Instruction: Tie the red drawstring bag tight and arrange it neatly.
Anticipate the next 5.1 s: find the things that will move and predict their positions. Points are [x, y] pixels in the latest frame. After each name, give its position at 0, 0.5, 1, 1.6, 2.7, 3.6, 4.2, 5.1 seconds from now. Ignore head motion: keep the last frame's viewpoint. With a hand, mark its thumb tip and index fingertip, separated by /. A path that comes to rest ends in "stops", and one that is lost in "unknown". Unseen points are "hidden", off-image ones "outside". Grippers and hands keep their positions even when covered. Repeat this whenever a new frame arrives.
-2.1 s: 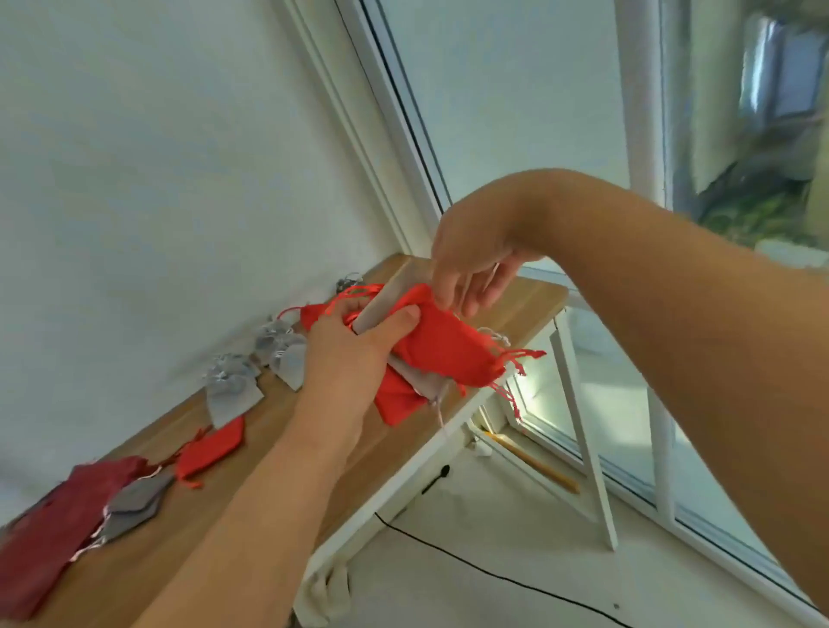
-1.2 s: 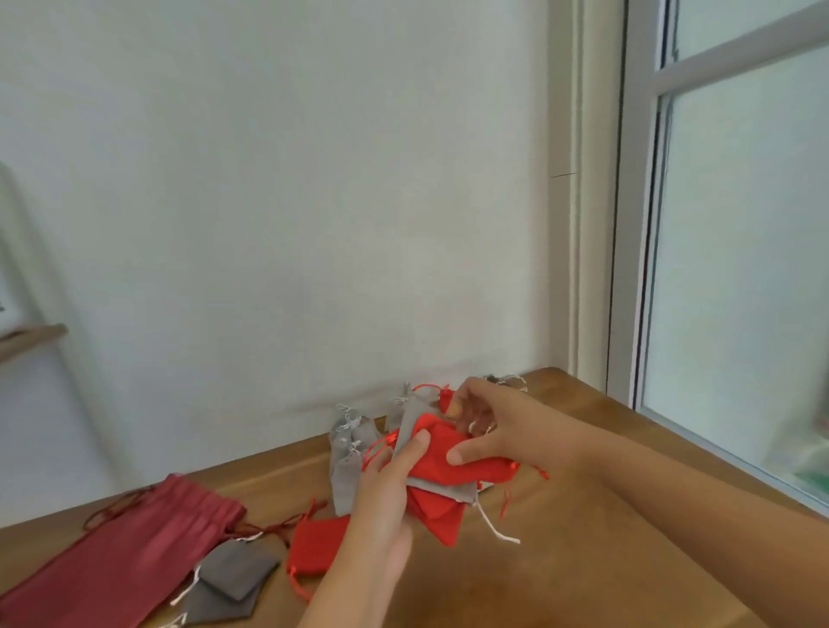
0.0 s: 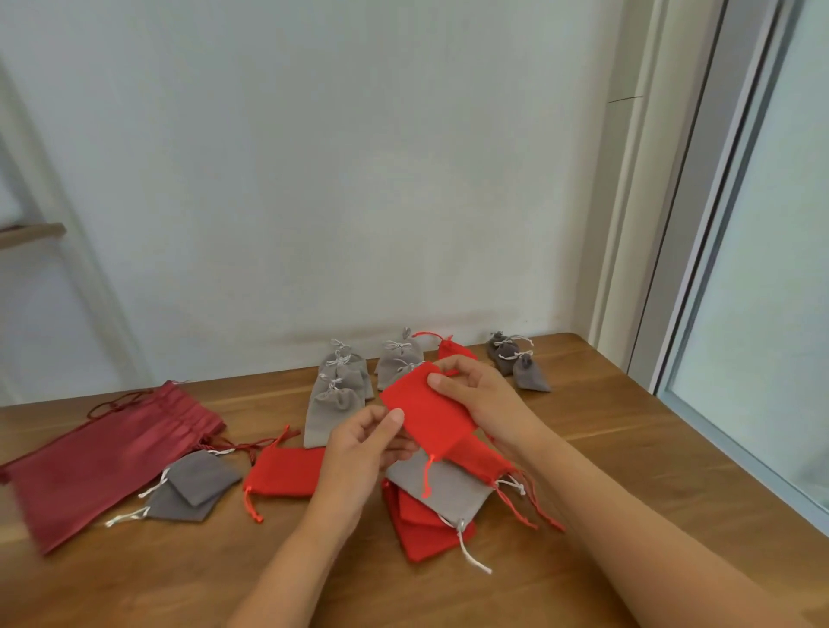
small red drawstring pouch: [427, 409] [408, 394] [397, 381] [438, 364] [423, 453] [416, 454] [423, 438] [397, 433]
left hand: [399, 413]/[408, 423] [420, 420]/[417, 428] [394, 419]/[396, 444] [371, 390]/[374, 403] [388, 396]/[399, 409] [409, 409]/[413, 423] [417, 403]/[418, 414] [396, 416]/[400, 405]
right hand: [425, 380]/[425, 374] [431, 388]/[426, 404] [443, 361]/[456, 390] [492, 350]/[513, 383] [426, 399]/[417, 411] [404, 413]/[395, 395] [427, 377]/[423, 364] [417, 396]/[409, 401]

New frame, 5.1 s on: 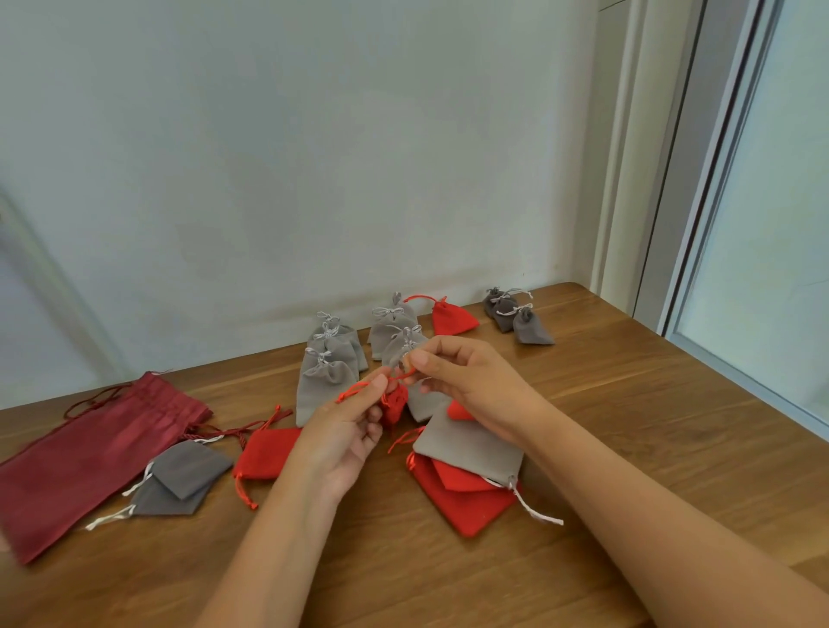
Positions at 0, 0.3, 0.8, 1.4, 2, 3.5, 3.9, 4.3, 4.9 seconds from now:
small red drawstring pouch: [392, 401] [413, 392] [420, 422] [417, 413] [424, 388] [412, 418] [415, 398] [415, 411] [415, 409]
left hand: [389, 383]/[393, 371] [402, 389]/[401, 368] [411, 403]/[422, 396] [413, 383]/[414, 380] [402, 380]/[408, 400] [399, 384]/[407, 405] [424, 387]/[429, 412] [408, 399]/[410, 403] [415, 418]/[409, 402]
right hand: [410, 359]/[401, 365] [418, 342]/[405, 368] [417, 411]/[418, 404] [420, 394]/[409, 390] [447, 365]/[444, 370] [416, 380]/[410, 378] [412, 375]/[398, 382] [415, 386]/[406, 380] [415, 373]/[403, 382]

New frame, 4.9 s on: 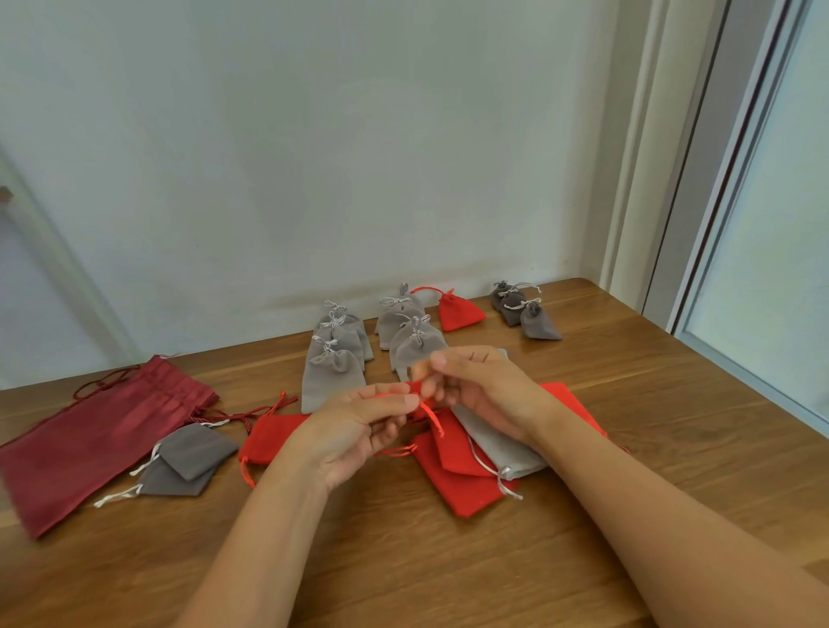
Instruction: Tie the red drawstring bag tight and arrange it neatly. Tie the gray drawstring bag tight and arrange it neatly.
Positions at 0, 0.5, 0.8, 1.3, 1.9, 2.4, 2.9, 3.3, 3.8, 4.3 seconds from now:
small red drawstring pouch: [420, 399] [420, 414] [426, 416] [428, 407] [434, 410] [438, 382] [455, 294] [462, 313] stops
gray pouch with tied bow: [490, 357] [490, 357] [490, 357] hidden hidden hidden [492, 361] [505, 358] [487, 355] [379, 368]
left hand: [420, 408]/[414, 392] [409, 399]/[410, 392] [414, 394]/[424, 380] [420, 384]/[421, 376] [404, 384]/[409, 388] [442, 396]/[440, 383] [459, 304]/[442, 297] [465, 316]/[441, 309] [467, 380]/[460, 358] [360, 362]/[369, 363]
right hand: [422, 363]/[409, 372] [417, 414]/[414, 398] [418, 388]/[424, 402] [429, 392]/[450, 364] [448, 392]/[464, 365] [442, 363]/[465, 344] [493, 372]/[488, 352] [511, 370]/[494, 336] [476, 361]/[482, 347] [515, 440]/[489, 399]

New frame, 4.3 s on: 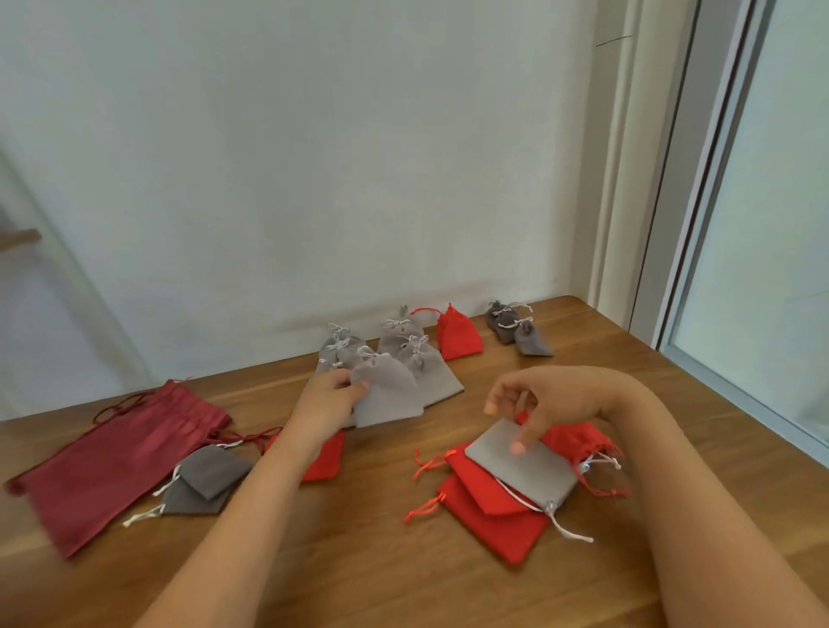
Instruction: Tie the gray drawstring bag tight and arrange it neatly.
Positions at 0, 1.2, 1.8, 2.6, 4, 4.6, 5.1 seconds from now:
gray pouch with white drawstring: [523, 464] [503, 406] [475, 412] [445, 376] [419, 360] [426, 385] [439, 433]
gray pouch with tied bow: [385, 391] [335, 415] stops
left hand: [365, 383]/[374, 384] [321, 404]/[295, 396] [364, 377]/[370, 384] [441, 386]/[446, 387] [357, 368]/[359, 377] [421, 361]/[419, 331] [458, 407]/[458, 424]
right hand: [510, 453]/[486, 415] [482, 371]/[473, 385] [456, 369]/[448, 384] [453, 382]/[440, 378] [494, 350]/[514, 377] [471, 355]/[472, 378] [465, 376]/[449, 357]

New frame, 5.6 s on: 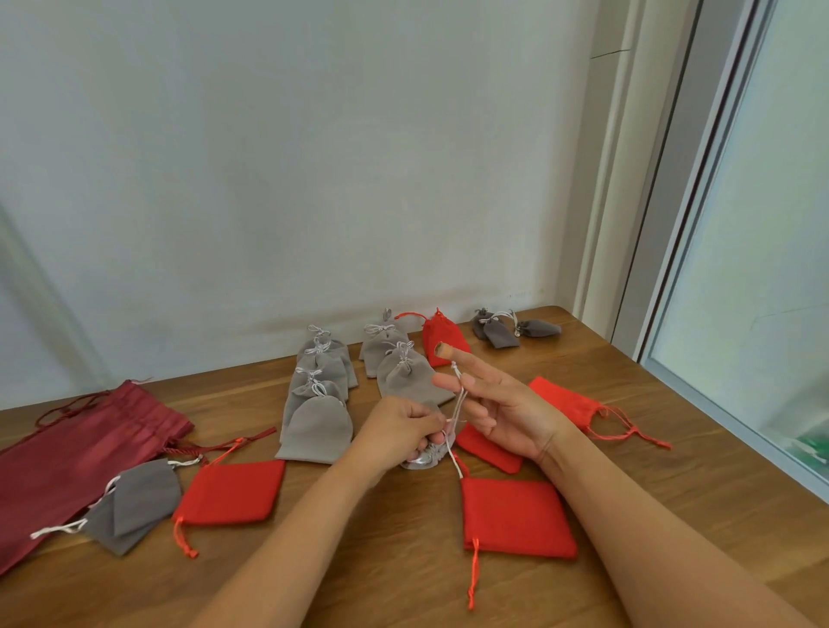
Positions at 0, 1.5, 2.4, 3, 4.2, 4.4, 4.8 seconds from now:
gray pouch with white drawstring: [425, 451] [420, 428] [422, 430] [417, 425] [441, 435] [431, 421] [433, 418]
left hand: [445, 418]/[449, 438] [438, 387]/[436, 415] [441, 378]/[438, 416] [433, 375]/[439, 401] [445, 402]/[450, 398] [441, 395]/[441, 395] [442, 392]/[448, 385]
right hand: [460, 384]/[435, 355] [432, 417]/[432, 388] [444, 413]/[428, 390] [438, 393]/[431, 378] [442, 399]/[449, 396] [440, 403]/[445, 388] [445, 402]/[447, 383]

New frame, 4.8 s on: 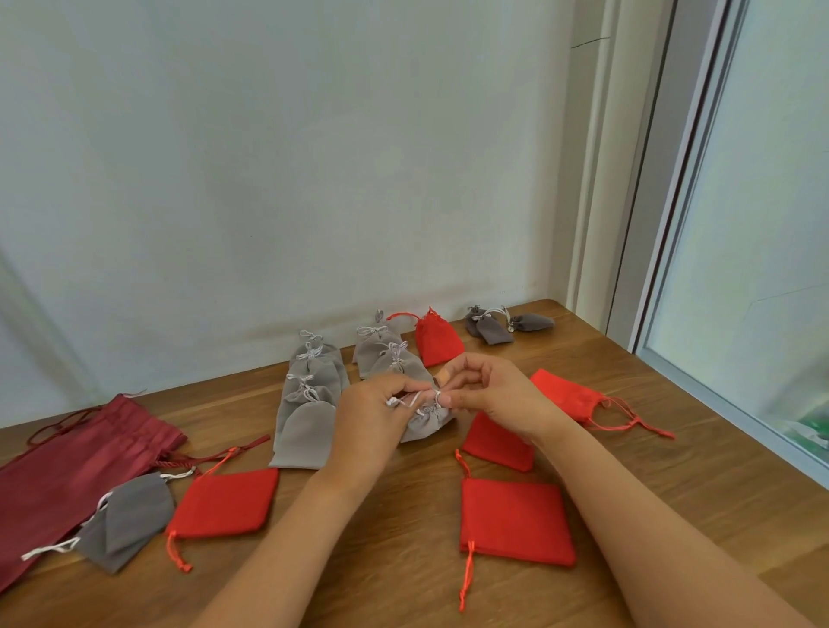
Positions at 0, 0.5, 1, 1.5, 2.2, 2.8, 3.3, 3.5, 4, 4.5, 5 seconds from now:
gray pouch with white drawstring: [425, 420] [455, 395] [440, 385] [456, 366] [432, 423] [427, 437] [434, 446] [428, 432] [435, 433] [428, 425] [436, 438]
left hand: [432, 392]/[438, 385] [444, 397]/[439, 403] [448, 395]/[440, 403] [436, 383]/[418, 396] [423, 383]/[410, 402] [419, 404]/[423, 415] [442, 413]/[431, 436] [425, 389]/[429, 411] [425, 406]/[428, 404] [431, 407]/[430, 396] [421, 409]/[426, 408]
right hand: [436, 402]/[438, 383] [480, 359]/[467, 358] [461, 387]/[450, 389] [453, 391]/[446, 393] [435, 395]/[459, 402] [435, 393]/[433, 405] [433, 388]/[422, 401] [431, 410]/[418, 389] [431, 409]/[434, 414] [432, 410]/[440, 392] [433, 419]/[437, 397]

